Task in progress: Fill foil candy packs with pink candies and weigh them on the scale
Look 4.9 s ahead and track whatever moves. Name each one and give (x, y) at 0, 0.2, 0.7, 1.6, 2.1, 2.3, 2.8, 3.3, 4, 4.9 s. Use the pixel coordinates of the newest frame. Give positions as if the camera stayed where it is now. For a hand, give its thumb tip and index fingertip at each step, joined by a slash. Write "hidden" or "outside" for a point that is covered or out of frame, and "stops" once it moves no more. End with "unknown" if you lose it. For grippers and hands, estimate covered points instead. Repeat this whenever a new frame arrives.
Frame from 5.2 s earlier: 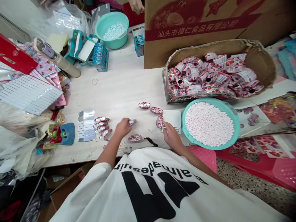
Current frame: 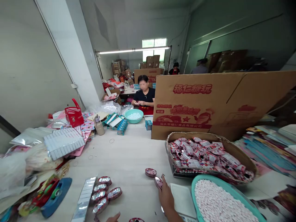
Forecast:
pink foil candy pack: (159, 183) (159, 186) (160, 186) (150, 194) (143, 197) stops
right hand: (161, 186)/(162, 175) (161, 186)/(162, 175) (160, 189)/(164, 176) (156, 201)/(149, 183) (148, 205)/(142, 185) (146, 198)/(143, 186) (148, 190)/(149, 193) (149, 190)/(149, 192) (149, 191)/(150, 192) (149, 194)/(149, 197)

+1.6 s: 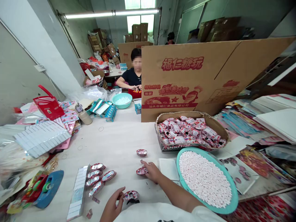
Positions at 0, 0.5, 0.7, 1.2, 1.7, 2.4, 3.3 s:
pink foil candy pack: (142, 171) (136, 175) (135, 176) (137, 176) stops
left hand: (123, 195)/(125, 188) (122, 192)/(124, 184) (123, 185)/(123, 176) (134, 175)/(136, 175) (133, 175)/(132, 174) (132, 172)/(133, 174) (133, 174)/(132, 179)
right hand: (147, 174)/(141, 161) (140, 179)/(134, 164) (137, 175)/(135, 166) (138, 171)/(140, 172) (140, 167)/(141, 168) (141, 168)/(142, 169) (141, 170)/(141, 173)

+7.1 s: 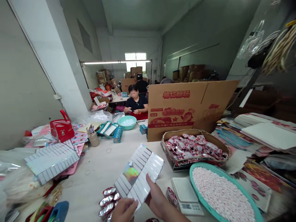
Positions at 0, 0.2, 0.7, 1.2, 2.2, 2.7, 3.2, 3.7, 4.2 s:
silver sticker sheet: (139, 175) (143, 169) (138, 177) (138, 176) (144, 181) (149, 175) (148, 173) (150, 179) (148, 184)
right hand: (146, 171)/(138, 173) (149, 170)/(145, 170) (144, 174)/(140, 169) (145, 175)/(139, 167) (147, 169)/(142, 165) (148, 174)/(145, 171) (143, 178)/(142, 171) (151, 186)/(145, 178) (152, 188)/(145, 178)

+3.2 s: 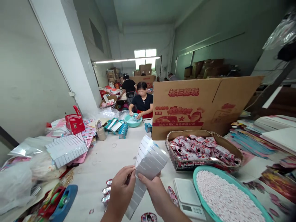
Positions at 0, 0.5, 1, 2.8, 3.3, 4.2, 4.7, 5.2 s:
silver sticker sheet: (146, 170) (147, 176) (144, 179) (121, 183) stops
small silver sticker strip: hidden hidden hidden hidden hidden (175, 205) (180, 205) (175, 191)
left hand: (133, 173)/(137, 170) (139, 175)/(139, 176) (138, 173)/(136, 178) unknown
right hand: (139, 173)/(140, 167) (145, 181)/(141, 173) (145, 182)/(141, 173) (131, 192)/(130, 195) (143, 208)/(144, 201) (177, 203)/(176, 201) (184, 208)/(183, 206) (180, 193)/(176, 194)

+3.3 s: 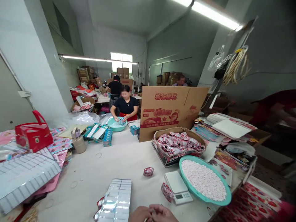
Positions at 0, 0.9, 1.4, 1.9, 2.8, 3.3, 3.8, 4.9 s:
pink foil candy pack: (167, 192) (167, 192) (167, 192) (167, 192) (168, 190) (172, 197) (177, 197) (173, 200)
small silver sticker strip: hidden (178, 199) (179, 198) (171, 186) (170, 186) (181, 192) (185, 198) (175, 196)
right hand: (154, 216)/(150, 208) (180, 196)/(177, 195) (183, 199)/(181, 197) (176, 187)/(172, 189) (174, 192)/(174, 190) (182, 194)/(181, 194) (187, 199)/(185, 197) (180, 198)/(179, 200)

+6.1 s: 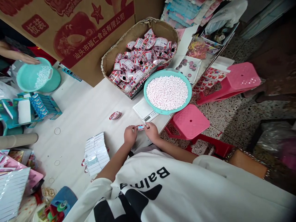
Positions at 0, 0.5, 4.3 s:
silver sticker sheet: (96, 154) (96, 154) (70, 207)
left hand: (137, 127)/(138, 128) (136, 127)/(134, 126) (83, 174)/(85, 167)
right hand: (145, 126)/(143, 123) (145, 127)/(143, 126) (146, 157)/(148, 157)

